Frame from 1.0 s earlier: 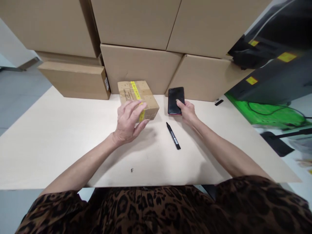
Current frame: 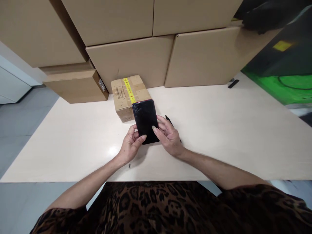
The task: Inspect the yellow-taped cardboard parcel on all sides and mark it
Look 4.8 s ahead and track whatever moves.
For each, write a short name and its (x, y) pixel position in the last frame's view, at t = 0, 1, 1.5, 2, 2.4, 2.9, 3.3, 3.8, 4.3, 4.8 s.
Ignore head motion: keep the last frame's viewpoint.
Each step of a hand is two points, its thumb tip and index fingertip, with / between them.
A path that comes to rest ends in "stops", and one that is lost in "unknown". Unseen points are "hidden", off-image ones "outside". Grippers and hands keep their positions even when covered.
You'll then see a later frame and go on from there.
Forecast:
smartphone with red case: (146, 121) (145, 121) (149, 117) (151, 115) (177, 104) (183, 105) (183, 105) (184, 106) (176, 102) (176, 102)
left hand: (147, 136)/(142, 127) (148, 132)/(143, 124) (151, 130)/(147, 120) (155, 128)/(152, 115) (151, 132)/(150, 115) (129, 126)/(125, 109) (114, 113)/(110, 104) (113, 111)/(110, 103) (120, 102)/(123, 101) (125, 116)/(117, 98)
right hand: (154, 129)/(152, 116) (149, 131)/(150, 114) (152, 126)/(153, 120) (158, 123)/(158, 120) (178, 107)/(185, 110) (186, 107)/(190, 108) (187, 110)/(189, 108) (186, 111)/(191, 106) (152, 99)/(150, 98) (145, 103)/(146, 92)

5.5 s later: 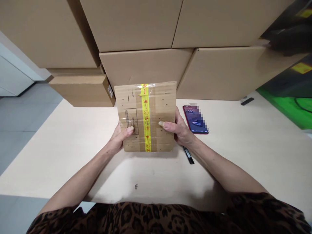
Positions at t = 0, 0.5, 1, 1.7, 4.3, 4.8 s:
yellow-taped cardboard parcel: (146, 118) (130, 102) (133, 106) (139, 113) (132, 95) (134, 94)
black marker pen: (186, 151) (186, 151) (188, 146) (180, 112) stops
left hand: (134, 128)/(136, 115) (119, 117)/(122, 115) (124, 116)/(124, 118) (130, 120)/(128, 120) (122, 117)/(122, 106) (115, 114)/(115, 103)
right hand: (161, 124)/(162, 99) (179, 102)/(176, 91) (180, 137)/(174, 130) (154, 104)/(154, 90) unknown

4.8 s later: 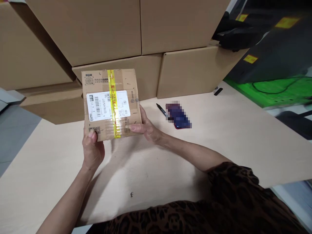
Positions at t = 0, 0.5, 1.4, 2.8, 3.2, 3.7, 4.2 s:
yellow-taped cardboard parcel: (112, 105) (112, 116) (118, 136) (124, 139) (119, 134) (128, 143) (134, 134)
left hand: (95, 128)/(96, 116) (103, 128)/(111, 122) (87, 134)/(87, 112) (118, 165)/(103, 135) (125, 168)/(105, 139) (136, 178)/(120, 151) (136, 173)/(110, 115)
right hand: (128, 128)/(132, 100) (132, 129)/(131, 99) (131, 137)/(128, 100) (142, 142)/(131, 127) (135, 157)/(118, 133) (142, 167)/(125, 151) (144, 156)/(122, 113)

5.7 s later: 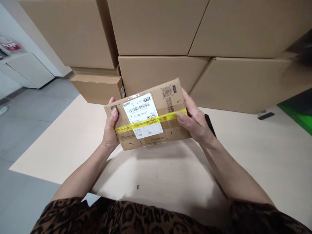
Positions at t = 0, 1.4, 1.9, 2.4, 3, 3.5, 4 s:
yellow-taped cardboard parcel: (148, 116) (159, 115) (162, 109) (150, 104) (157, 102) (156, 100) (151, 101)
left hand: (115, 109)/(117, 99) (127, 119)/(133, 107) (130, 122)/(133, 103) (120, 106)/(132, 107) (129, 112)/(146, 118) unknown
right hand: (176, 119)/(175, 85) (179, 109)/(182, 85) (182, 98)/(174, 94) (174, 120)/(171, 89) (166, 136)/(180, 88) (186, 118)/(199, 76) (187, 102)/(176, 86)

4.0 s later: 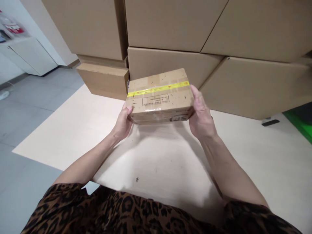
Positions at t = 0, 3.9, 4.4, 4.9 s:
yellow-taped cardboard parcel: (158, 96) (157, 104) (177, 101) (155, 102)
left hand: (132, 105)/(137, 99) (139, 115)/(137, 112) (145, 131)/(141, 104) (114, 102)/(133, 99)
right hand: (196, 99)/(185, 83) (164, 129)/(185, 115) (214, 97)/(202, 82) (168, 120)/(169, 112)

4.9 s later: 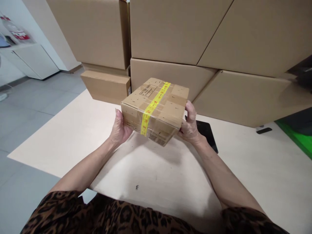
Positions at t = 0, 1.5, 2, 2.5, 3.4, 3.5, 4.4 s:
yellow-taped cardboard parcel: (156, 109) (160, 106) (160, 103) (160, 103) (153, 125) (153, 120) (160, 121)
left hand: (117, 108)/(135, 106) (149, 152)/(146, 120) (149, 138)/(139, 105) unknown
right hand: (168, 126)/(169, 119) (180, 110)/(175, 104) (181, 116)/(185, 100) (174, 126)/(181, 102) (181, 107)/(175, 108) (181, 106)/(176, 110) (193, 131)/(186, 131)

